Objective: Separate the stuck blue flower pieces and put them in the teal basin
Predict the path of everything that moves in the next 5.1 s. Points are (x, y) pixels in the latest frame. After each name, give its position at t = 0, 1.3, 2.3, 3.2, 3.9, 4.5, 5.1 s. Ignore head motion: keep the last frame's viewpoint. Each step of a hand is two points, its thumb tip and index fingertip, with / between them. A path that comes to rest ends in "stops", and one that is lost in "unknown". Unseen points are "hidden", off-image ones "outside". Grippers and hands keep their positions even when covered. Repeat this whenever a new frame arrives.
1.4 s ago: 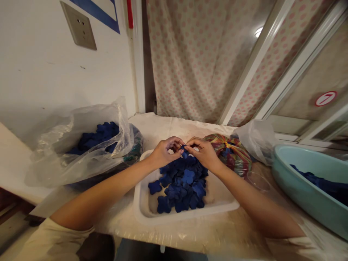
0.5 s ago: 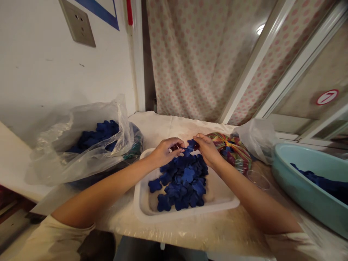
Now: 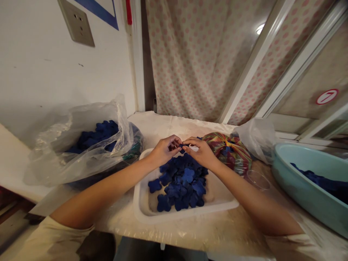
right hand: (183, 147)/(181, 147) (182, 147)/(186, 149) (183, 147)/(183, 149) (184, 147)/(182, 146) (181, 151)/(192, 152) (183, 147)/(181, 146) (181, 150)/(187, 153)

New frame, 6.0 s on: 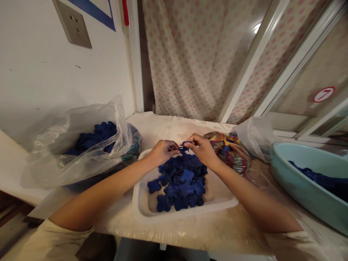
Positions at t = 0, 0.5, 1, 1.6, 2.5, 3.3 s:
left hand: (180, 151)/(179, 153) (181, 154)/(180, 149) (181, 150)/(179, 153) (176, 154)/(180, 151) (178, 153)/(180, 154) (164, 129)/(169, 126)
right hand: (183, 144)/(189, 149) (188, 139)/(193, 149) (186, 143)/(192, 151) (188, 139)/(193, 143) (192, 136)/(187, 144) (190, 137)/(192, 143)

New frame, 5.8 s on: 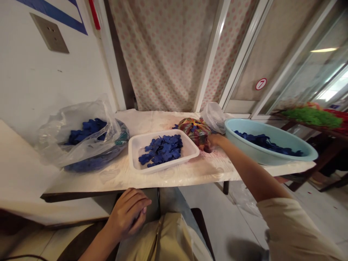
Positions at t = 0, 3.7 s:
right hand: (211, 150)/(209, 147) (204, 143)/(204, 141)

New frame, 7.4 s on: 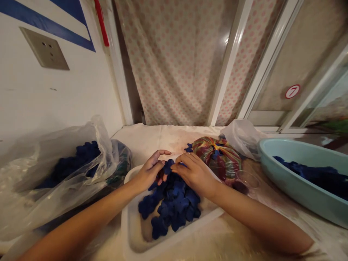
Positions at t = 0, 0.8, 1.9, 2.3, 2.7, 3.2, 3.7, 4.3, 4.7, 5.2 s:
stack of blue flower pieces: (167, 167) (161, 161) (166, 169) (167, 167) (167, 168) (168, 167) (169, 166) (165, 164) (159, 158) (157, 155)
small clump of blue flower pieces: hidden hidden hidden hidden hidden hidden hidden (152, 219) (158, 190) (172, 182)
left hand: (167, 161)/(170, 155) (159, 160)/(164, 154) (164, 163)/(168, 160) (164, 164)/(167, 159) (164, 164)/(169, 160) (164, 163)/(167, 158) (167, 164)/(169, 158) (161, 163)/(165, 159) (154, 158)/(156, 154) (154, 154)/(154, 151)
right hand: (174, 170)/(174, 169) (174, 177)/(173, 178) (171, 180)/(177, 178) (173, 173)/(168, 170) (171, 179)/(177, 176) (174, 172)/(169, 172) (170, 186)/(182, 181) (152, 228)/(151, 221) (163, 188)/(150, 191) (166, 183)/(162, 187)

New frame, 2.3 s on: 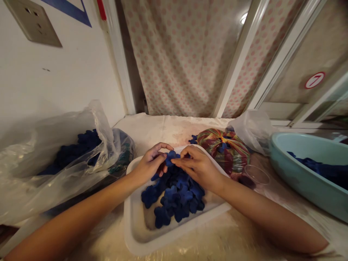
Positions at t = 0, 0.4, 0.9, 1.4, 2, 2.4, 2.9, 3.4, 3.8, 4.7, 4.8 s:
stack of blue flower pieces: (171, 159) (171, 160) (172, 158) (173, 158) (169, 156) (162, 149) (160, 145) (163, 148) (166, 151) stops
small clump of blue flower pieces: hidden hidden hidden hidden (154, 209) (161, 183) (176, 175) (173, 173) (176, 164) (178, 171) (178, 171)
left hand: (167, 155)/(171, 151) (168, 155)/(173, 152) (168, 154)/(171, 150) (171, 156)/(173, 149) (165, 154)/(169, 150) (158, 149)/(160, 144) (157, 145)/(157, 142) (160, 147)/(160, 143) (164, 149)/(163, 144) stops
right hand: (178, 165)/(172, 162) (176, 172)/(181, 169) (178, 165)/(173, 164) (174, 179)/(186, 174) (155, 217)/(153, 211) (166, 180)/(152, 183) (170, 175)/(165, 179) (170, 174)/(181, 182) (175, 166)/(189, 174) (171, 178)/(181, 179) (172, 170)/(180, 178)

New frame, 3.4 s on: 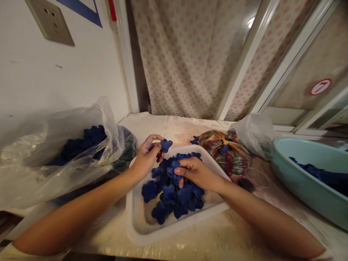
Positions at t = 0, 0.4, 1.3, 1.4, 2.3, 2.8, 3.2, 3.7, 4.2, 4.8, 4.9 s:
stack of blue flower pieces: (166, 146) (169, 149) (169, 149) (169, 149) (169, 149) (170, 149) (174, 153) (175, 155) (176, 156) (171, 152) (175, 158)
small clump of blue flower pieces: (175, 170) (178, 161) (179, 168) (179, 168) (180, 162) (177, 168) hidden hidden hidden hidden hidden
left hand: (163, 145)/(163, 141) (167, 147)/(166, 142) (166, 148)/(166, 142) (166, 147)/(166, 142) (167, 148)/(165, 143) (168, 148)/(166, 143) (172, 150)/(169, 146) (179, 162)/(178, 146) (179, 163)/(180, 155) (174, 152)/(174, 147) (176, 156)/(178, 149)
right hand: (172, 170)/(182, 179) (176, 163)/(190, 172) (173, 174)/(182, 177) (174, 167)/(181, 175) (179, 158)/(188, 168) (176, 165)/(177, 168) (177, 162)/(178, 171) (177, 158)/(182, 167) (178, 157)/(183, 167) (187, 159)/(192, 162) (183, 163)/(186, 162)

